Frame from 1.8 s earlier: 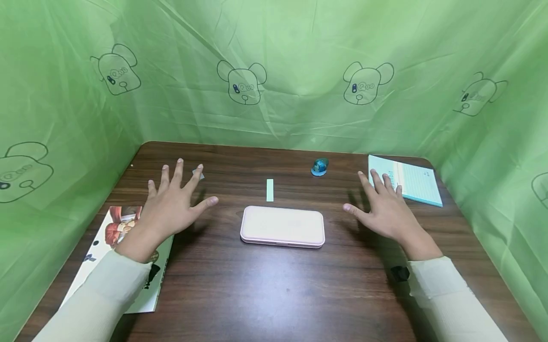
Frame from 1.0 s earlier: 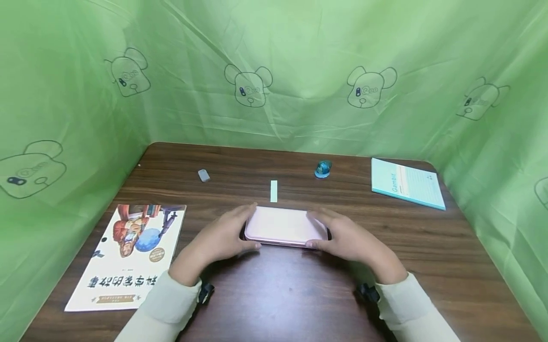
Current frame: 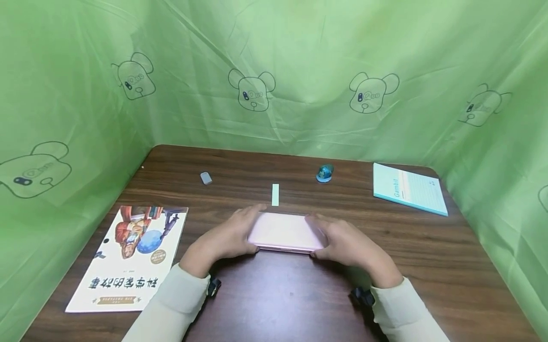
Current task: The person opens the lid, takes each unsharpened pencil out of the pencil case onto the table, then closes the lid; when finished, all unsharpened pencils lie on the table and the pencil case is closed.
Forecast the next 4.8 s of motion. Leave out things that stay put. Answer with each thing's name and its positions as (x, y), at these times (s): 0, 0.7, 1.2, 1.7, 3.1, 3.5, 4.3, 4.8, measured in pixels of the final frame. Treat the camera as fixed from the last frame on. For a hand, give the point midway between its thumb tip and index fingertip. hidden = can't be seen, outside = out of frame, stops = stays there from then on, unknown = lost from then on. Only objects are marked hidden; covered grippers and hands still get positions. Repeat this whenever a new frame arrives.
pink pencil case: (288, 233) (289, 233) (289, 230) (292, 220) stops
dark blue pencil: hidden hidden hidden hidden hidden (291, 225) (376, 208) (375, 215)
right hand: (309, 236) (312, 235) (322, 217) (332, 197) (310, 233) (314, 233) (399, 224) (396, 229)

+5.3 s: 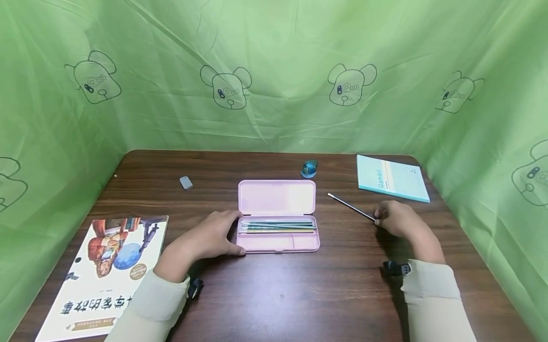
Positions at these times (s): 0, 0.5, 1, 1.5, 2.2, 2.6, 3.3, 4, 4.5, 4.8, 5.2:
yellow pencil: (277, 231) (277, 231) (277, 231) (277, 232) (277, 233) (283, 230) (353, 186) (363, 207) stops
right hand: (378, 221) (316, 217) (293, 228) (293, 231) (295, 234) (297, 231) (373, 197) (379, 212) (379, 213) (351, 209) (304, 229)

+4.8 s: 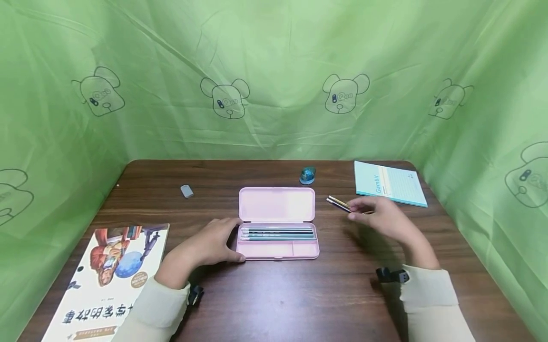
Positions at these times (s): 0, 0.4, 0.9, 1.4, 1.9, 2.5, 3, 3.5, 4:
light blue pencil: hidden hidden (278, 235) (278, 236) (279, 235) (286, 227) (346, 193) (363, 205) (363, 207)
right hand: (348, 213) (302, 234) (300, 238) (301, 243) (301, 240) (311, 230) (365, 206) (382, 217) (382, 220)

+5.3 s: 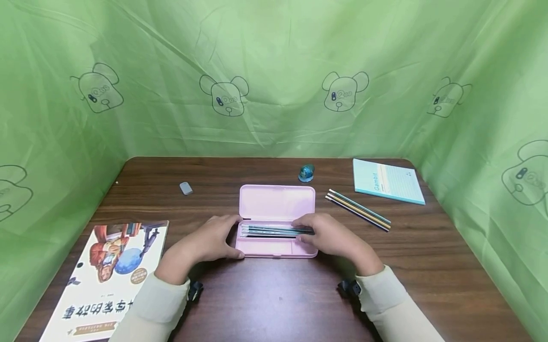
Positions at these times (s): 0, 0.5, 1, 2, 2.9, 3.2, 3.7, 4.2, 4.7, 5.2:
teal green pencil: hidden (278, 235) (279, 235) (361, 196) (363, 203) stops
right hand: (294, 233) (295, 239) (298, 240) (375, 207) (378, 214) (378, 212) (326, 215) (294, 239) stops

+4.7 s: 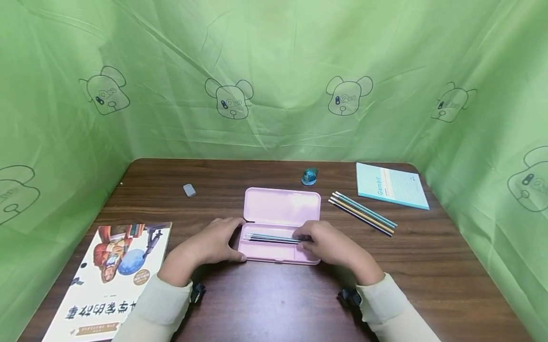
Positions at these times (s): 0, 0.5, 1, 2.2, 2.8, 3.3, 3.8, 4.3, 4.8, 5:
black pencil: (280, 239) (280, 241) (281, 241) (354, 209) (355, 216) (353, 223) stops
right hand: (296, 244) (297, 245) (299, 244) (369, 217) (370, 226) (369, 227) (325, 230) (298, 244) (298, 244) (301, 240)

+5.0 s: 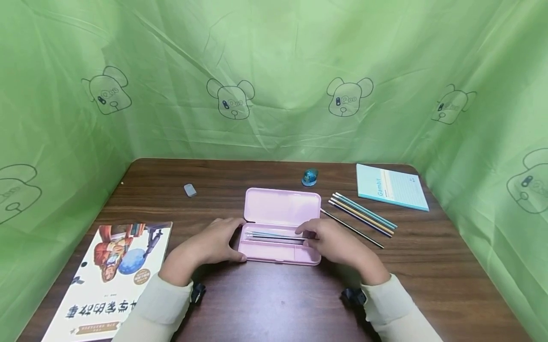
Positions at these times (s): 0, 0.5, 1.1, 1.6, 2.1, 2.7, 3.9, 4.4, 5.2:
black pencil: (282, 238) (333, 218) (356, 220) stops
light blue pencil: (281, 235) (281, 235) (281, 235) (281, 235) (281, 235) (279, 232) (281, 239) (333, 222) (359, 221)
right hand: (302, 240) (347, 226) (371, 229) (371, 231) (349, 228) (296, 239) (298, 240) (348, 229) (374, 229)

